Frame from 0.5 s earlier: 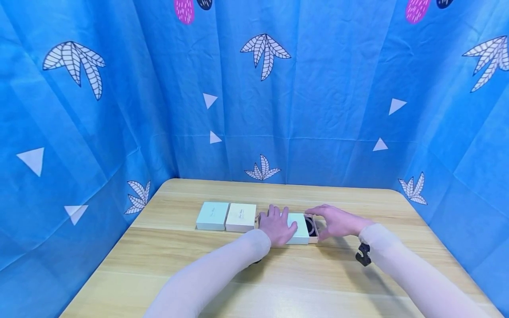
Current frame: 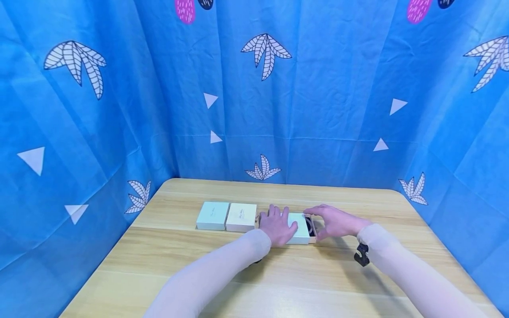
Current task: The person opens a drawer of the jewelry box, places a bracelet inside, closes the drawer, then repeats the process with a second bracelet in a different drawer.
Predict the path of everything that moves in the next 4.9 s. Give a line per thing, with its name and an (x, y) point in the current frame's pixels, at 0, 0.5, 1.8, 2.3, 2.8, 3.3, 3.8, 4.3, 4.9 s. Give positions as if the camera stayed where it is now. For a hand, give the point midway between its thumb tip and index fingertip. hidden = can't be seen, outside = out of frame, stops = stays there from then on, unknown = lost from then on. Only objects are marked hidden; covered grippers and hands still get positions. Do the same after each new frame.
pale mint jewelry box with sliding drawer: (298, 228) (298, 228) (296, 228) (296, 229) (296, 229) (294, 229) (294, 229) (290, 224) (281, 220)
left hand: (289, 214) (290, 215) (290, 215) (289, 215) (290, 215) (292, 221) (289, 226) (286, 221) (277, 217)
right hand: (307, 226) (304, 226) (300, 225) (301, 227) (300, 227) (300, 227) (299, 227) (296, 223) (287, 220)

